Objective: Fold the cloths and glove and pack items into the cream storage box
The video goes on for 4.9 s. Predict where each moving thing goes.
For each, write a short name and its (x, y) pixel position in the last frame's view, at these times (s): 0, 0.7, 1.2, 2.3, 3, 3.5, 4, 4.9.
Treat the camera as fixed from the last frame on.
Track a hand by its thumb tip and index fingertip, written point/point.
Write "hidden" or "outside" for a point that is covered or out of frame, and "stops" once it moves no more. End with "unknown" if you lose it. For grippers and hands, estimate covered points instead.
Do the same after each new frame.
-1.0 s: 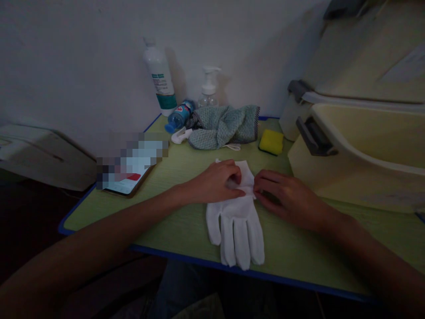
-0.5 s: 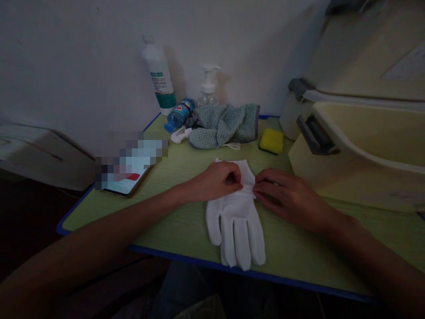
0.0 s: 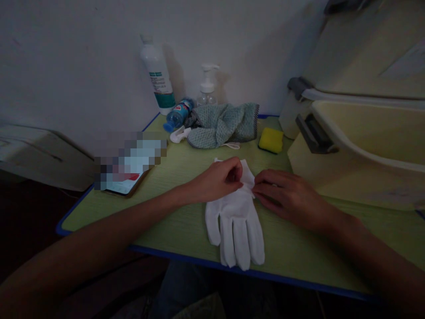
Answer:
white fabric glove: (234, 210) (234, 210) (235, 211) (231, 188) (241, 203) (238, 192) (241, 200) (239, 193)
left hand: (240, 184)/(238, 179) (238, 179)/(240, 176) (237, 184)/(231, 161) (228, 155)/(234, 146) (243, 173)/(260, 163) (252, 196)/(267, 191) (234, 203)/(253, 191) (229, 186)/(237, 183)
right hand: (258, 190)/(255, 196) (257, 194)/(248, 198) (256, 195)/(247, 197) (252, 198)/(239, 193) (250, 196)/(247, 192) (256, 197)/(257, 204) (259, 207)/(250, 214) (260, 207)/(253, 214)

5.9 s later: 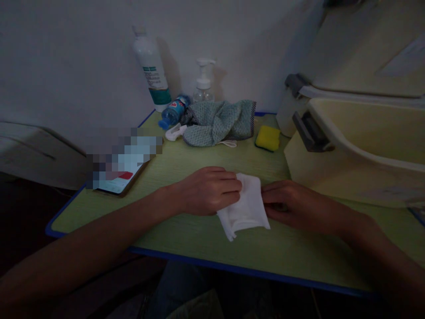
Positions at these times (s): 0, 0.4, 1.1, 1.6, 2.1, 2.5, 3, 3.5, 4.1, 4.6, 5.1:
white fabric glove: (244, 204) (245, 200) (245, 204) (246, 205) (246, 205) (249, 207) (252, 208) (250, 210) (240, 207) (235, 206) (236, 205)
left hand: (240, 196)/(231, 197) (239, 191)/(230, 194) (242, 211)/(237, 205) (243, 216)/(239, 199) (241, 217)/(253, 194) (241, 215)/(255, 196) (248, 237)/(273, 225) (249, 237)/(274, 223) (218, 139)/(223, 156) (218, 142)/(221, 157) (221, 143)/(222, 157)
right hand: (257, 209)/(261, 220) (259, 209)/(267, 222) (256, 209)/(271, 219) (251, 197)/(259, 205) (252, 197)/(268, 199) (263, 177)/(272, 186) (263, 179)/(267, 187) (256, 182)/(246, 183) (249, 189)/(229, 174) (226, 220)/(214, 189) (228, 223)/(216, 189)

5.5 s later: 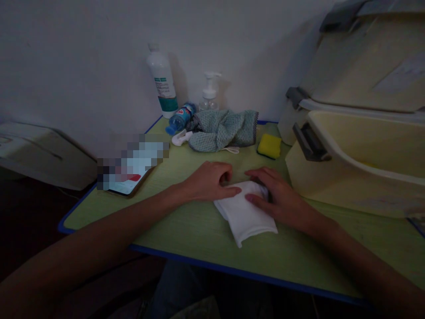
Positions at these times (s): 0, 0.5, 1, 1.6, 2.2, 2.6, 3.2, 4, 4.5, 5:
white fabric glove: (246, 212) (249, 218) (248, 216) (249, 177) (241, 190) (245, 191) (239, 190) stops
left hand: (240, 188)/(229, 182) (239, 210)/(230, 191) (239, 209)/(230, 200) (239, 176)/(237, 167) (230, 175)/(228, 178) (227, 161)/(229, 162) (227, 159)/(227, 161) (231, 176)/(240, 176) (233, 191)/(231, 192) (233, 190)/(231, 193)
right hand: (247, 193)/(243, 177) (248, 199)/(253, 191) (248, 196)/(257, 189) (261, 178)/(262, 173) (267, 193)/(250, 194) (279, 189)/(257, 190) (238, 223)/(224, 189) (256, 205)/(233, 198) (265, 197)/(259, 203) (254, 211)/(255, 212)

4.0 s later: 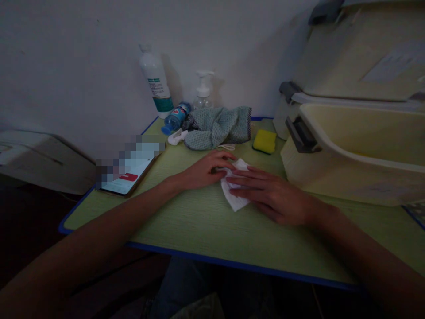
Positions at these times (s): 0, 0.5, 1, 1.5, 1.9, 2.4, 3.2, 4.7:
white fabric glove: (237, 185) (238, 186) (236, 186) (236, 186) (235, 186) (235, 187) (235, 186) (235, 199)
left hand: (226, 172)/(235, 172) (228, 186)/(226, 187) (228, 186)/(226, 188) (228, 187)/(225, 188) (228, 186)/(226, 188) (228, 186)/(226, 187) (227, 187)/(226, 187) (231, 199)/(239, 189)
right hand: (251, 198)/(228, 193) (259, 191)/(253, 196) (249, 204)/(251, 205) (247, 201)/(249, 206) (246, 199)/(247, 205) (241, 205)/(240, 205) (250, 197)/(240, 199) (259, 200)/(247, 206)

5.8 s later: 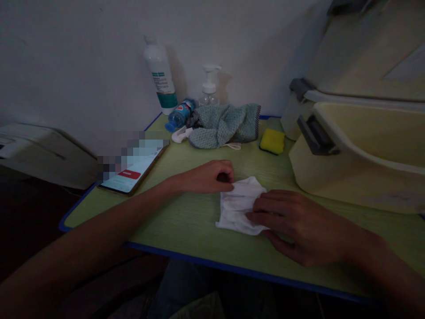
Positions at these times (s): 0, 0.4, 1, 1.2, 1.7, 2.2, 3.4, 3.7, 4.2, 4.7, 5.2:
left hand: (234, 187)/(229, 187) (233, 185)/(236, 191) (230, 209)/(229, 202) (233, 200)/(231, 202) (230, 197)/(233, 196) (235, 201)/(233, 208) (232, 200)/(227, 201) (235, 202)/(232, 203) (232, 202)/(230, 201) (231, 202)/(229, 204) (229, 202)/(230, 202)

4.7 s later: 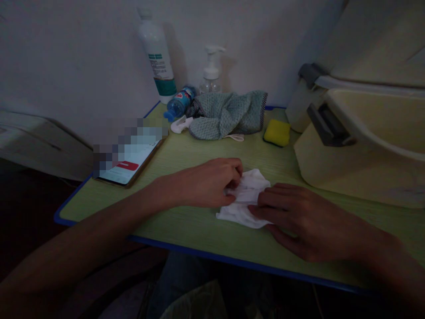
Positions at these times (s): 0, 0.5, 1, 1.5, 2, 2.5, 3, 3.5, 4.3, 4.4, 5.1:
white fabric glove: (244, 199) (244, 200) (245, 199) (244, 198) (244, 199) (244, 199) (244, 199) (244, 199) (246, 194) (249, 195) (254, 186)
left hand: (233, 195)/(231, 197) (231, 195)/(232, 195) (229, 191)/(236, 194) (232, 185)/(246, 188) (233, 184)/(242, 190) (237, 189)/(240, 205) (235, 191)/(240, 204) (236, 190)/(239, 197) (246, 184)/(237, 198) (250, 197)/(238, 201) (237, 186)/(232, 192)
right hand: (265, 221)/(249, 217) (266, 221)/(250, 217) (265, 220)/(249, 217) (265, 221)/(250, 217) (265, 221)/(248, 216) (265, 217)/(247, 213) (263, 217)/(248, 216) (263, 218)/(246, 214) (264, 200)/(252, 204) (263, 198)/(253, 200) (260, 184)/(258, 183)

